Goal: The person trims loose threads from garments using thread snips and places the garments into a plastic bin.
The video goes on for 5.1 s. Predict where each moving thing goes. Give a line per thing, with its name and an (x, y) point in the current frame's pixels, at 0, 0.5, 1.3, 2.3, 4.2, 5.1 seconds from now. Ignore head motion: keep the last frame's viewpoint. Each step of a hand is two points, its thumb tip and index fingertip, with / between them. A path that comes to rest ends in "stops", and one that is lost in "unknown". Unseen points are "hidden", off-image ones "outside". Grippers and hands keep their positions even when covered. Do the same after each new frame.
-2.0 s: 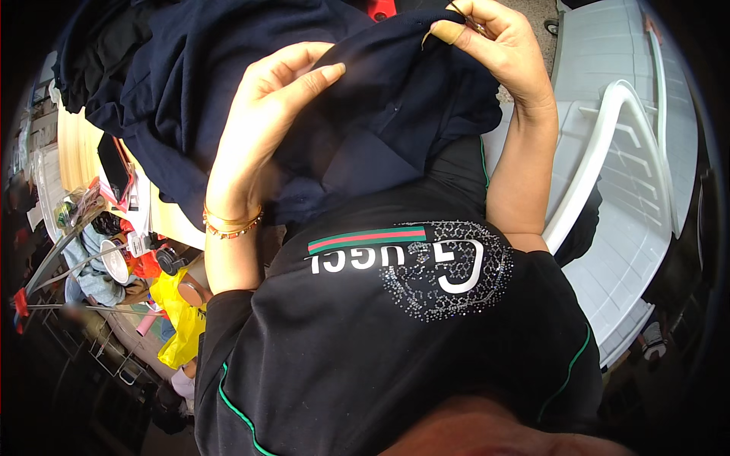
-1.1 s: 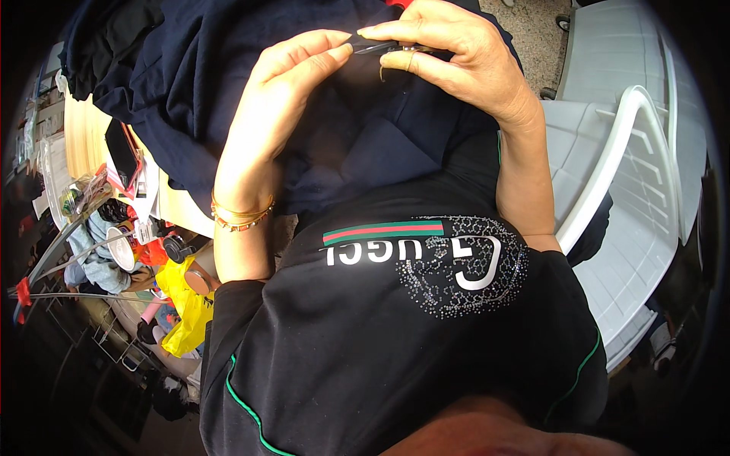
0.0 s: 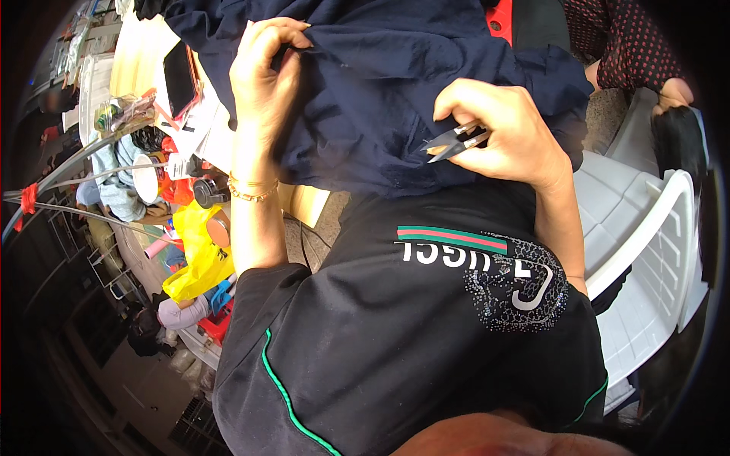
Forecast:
navy blue button shirt: (382, 97) (381, 104) (376, 112) (420, 131) (456, 54) (559, 101)
black thread snips: (456, 140) (445, 127) (435, 117) (360, 94) (575, 50) (637, 54)
left hand: (289, 49)/(300, 39) (321, 60)/(328, 52) (369, 91)/(367, 77) (330, 92)/(331, 86) unknown
right hand: (448, 144)/(451, 117) (444, 113)/(439, 106) (420, 135)/(424, 105) (371, 107)/(372, 90) (544, 32)/(568, 17) (607, 31)/(608, 19)

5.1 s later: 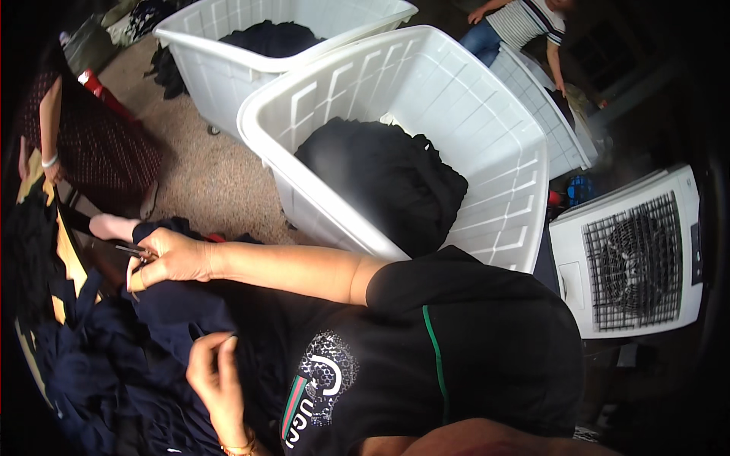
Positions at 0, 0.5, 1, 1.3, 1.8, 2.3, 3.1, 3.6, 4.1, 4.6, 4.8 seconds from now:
navy blue button shirt: (194, 331) (200, 357) (207, 360) (215, 355) (197, 361) (237, 343) (205, 382) (213, 382) (229, 364) (207, 368) (214, 357)
black thread snips: (139, 252) (131, 304) (154, 265) (155, 249) (174, 281) (191, 263) (196, 281) (213, 306) (205, 299) (187, 238) (176, 256)
left hand: (219, 344)/(216, 343) (158, 351)/(152, 339) (188, 350)/(187, 341) (203, 327)/(176, 307) (168, 356)/(167, 351) (201, 353)/(192, 348) (119, 452)/(112, 438) (172, 396)/(159, 388) (169, 351)/(169, 345) (189, 360)/(162, 339) (200, 344)/(157, 317)
right hand: (134, 292)/(127, 284) (150, 361)/(132, 354) (154, 293)/(159, 294) (150, 273)/(146, 280) (186, 308)/(177, 307) (192, 286)/(195, 282) (205, 297)/(208, 283) (237, 330)/(228, 318) (218, 321)/(206, 310) (213, 262)/(204, 260) (184, 280)/(184, 273)

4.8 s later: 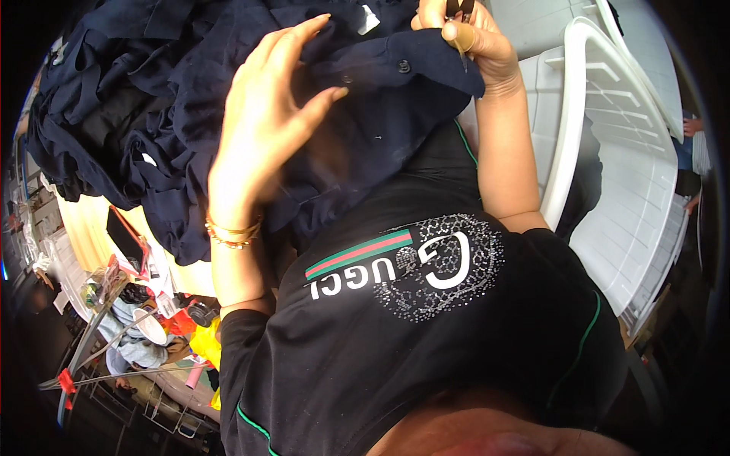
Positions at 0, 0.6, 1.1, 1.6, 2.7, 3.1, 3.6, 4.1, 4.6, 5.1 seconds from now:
navy blue button shirt: (348, 125) (350, 118) (326, 110) (334, 114) (328, 117) (326, 127) (325, 131) (320, 129) (334, 145) (327, 141)
black thread snips: (460, 11) (425, 6) (381, 24) (373, 34) (397, 18) (362, 44) (357, 37) (415, 8) (398, 23) (382, 38)
left hand: (340, 96)/(336, 22) (353, 54)/(363, 35) (297, 31)/(316, 28) (315, 30)/(333, 31) (294, 58)/(308, 47) (305, 52)/(316, 43) (303, 50)/(317, 41) (289, 73)/(305, 70) (322, 127)/(304, 77) (282, 105)/(282, 97)
right hand: (439, 35)/(435, 29) (407, 18)/(412, 30) (363, 36)/(353, 16) (369, 48)/(344, 21) (373, 36)/(362, 13) (354, 64)/(329, 38) (349, 61)/(330, 44) (386, 21)/(385, 20) (356, 33)/(361, 26) (354, 34)/(359, 27)

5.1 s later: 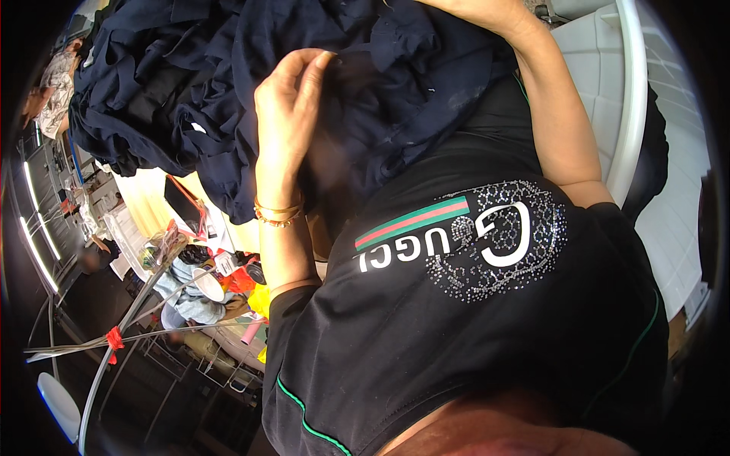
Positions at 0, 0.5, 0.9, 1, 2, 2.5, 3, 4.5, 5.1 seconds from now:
navy blue button shirt: (376, 97) (376, 102) (367, 96) (361, 95) (351, 98) (370, 80) (304, 24) (396, 63) (387, 133)
black thread snips: outside (403, 7) outside outside (342, 27) outside outside outside hidden
left hand: (326, 65)/(326, 58) (353, 88)/(345, 59) (297, 54)/(305, 46) (288, 54)/(296, 45) unknown
right hand: outside (390, 42)/(378, 5) (407, 15)/(409, 5) (393, 9)/outside (337, 39)/(321, 14) outside outside outside outside

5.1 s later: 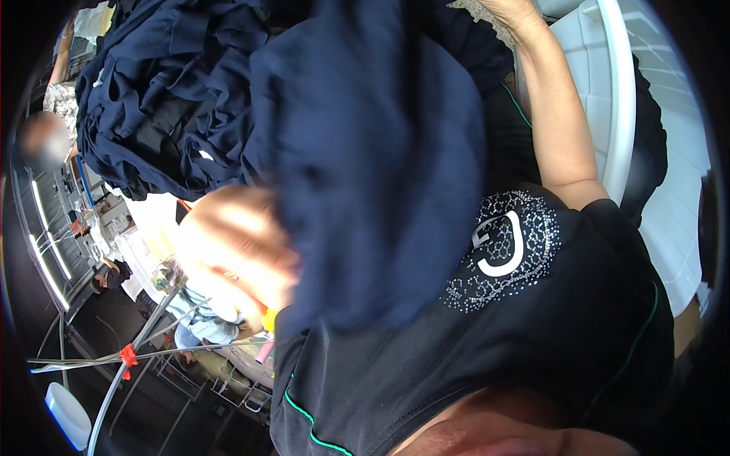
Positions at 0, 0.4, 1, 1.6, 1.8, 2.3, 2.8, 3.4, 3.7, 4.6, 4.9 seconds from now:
navy blue button shirt: (376, 160) (386, 119) (328, 137) (362, 129) (362, 124) (346, 103) (314, 122) (347, 112) (344, 116) (339, 119) (342, 125)
black thread snips: hidden hidden hidden hidden (383, 24) (385, 37) outside (355, 18) (351, 23) outside (350, 32)
left hand: (239, 255)/(291, 213) (345, 104)/(312, 86) (125, 224)/(115, 221) (317, 93)/(309, 83) (327, 68)/(312, 61) (363, 88)/(343, 88) (243, 31)/(262, 29) (286, 27)/(306, 18) (292, 27)/(312, 23) (274, 69)/(285, 52) (281, 62)/(295, 47)
right hand: outside outside outside (383, 31)/(377, 20) (375, 42)/(367, 29) (388, 59)/(373, 45) outside (351, 36)/(318, 3) (344, 37)/(317, 5) (381, 26)/(382, 20) (340, 56)/(306, 21)

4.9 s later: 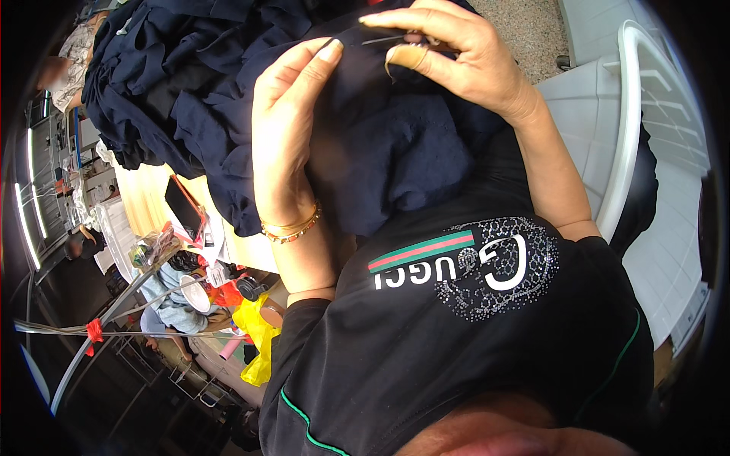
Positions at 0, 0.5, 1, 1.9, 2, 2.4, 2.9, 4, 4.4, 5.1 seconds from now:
navy blue button shirt: (376, 125) (380, 128) (376, 130) (365, 130) (364, 133) (368, 136) (374, 139) (374, 132) (373, 130) (365, 140)
black thread snips: (411, 39) (398, 44) (387, 47) (429, 30) (424, 31) (419, 38) (383, 67) outside hidden hidden
left hand: (333, 49)/(348, 38) (339, 52)/(356, 43) (343, 52)/(360, 46) (305, 79)/(319, 73) (301, 78)/(315, 72) (304, 76)/(315, 69) (332, 70)/(344, 67) unknown
right hand: (394, 58)/(372, 16) (389, 59)/(371, 21) (387, 58)/(369, 30) (398, 39)/(417, 33) (396, 42)/(415, 33) (398, 46)/(406, 28) (371, 89)/(355, 58) outside outside (445, 2)/outside

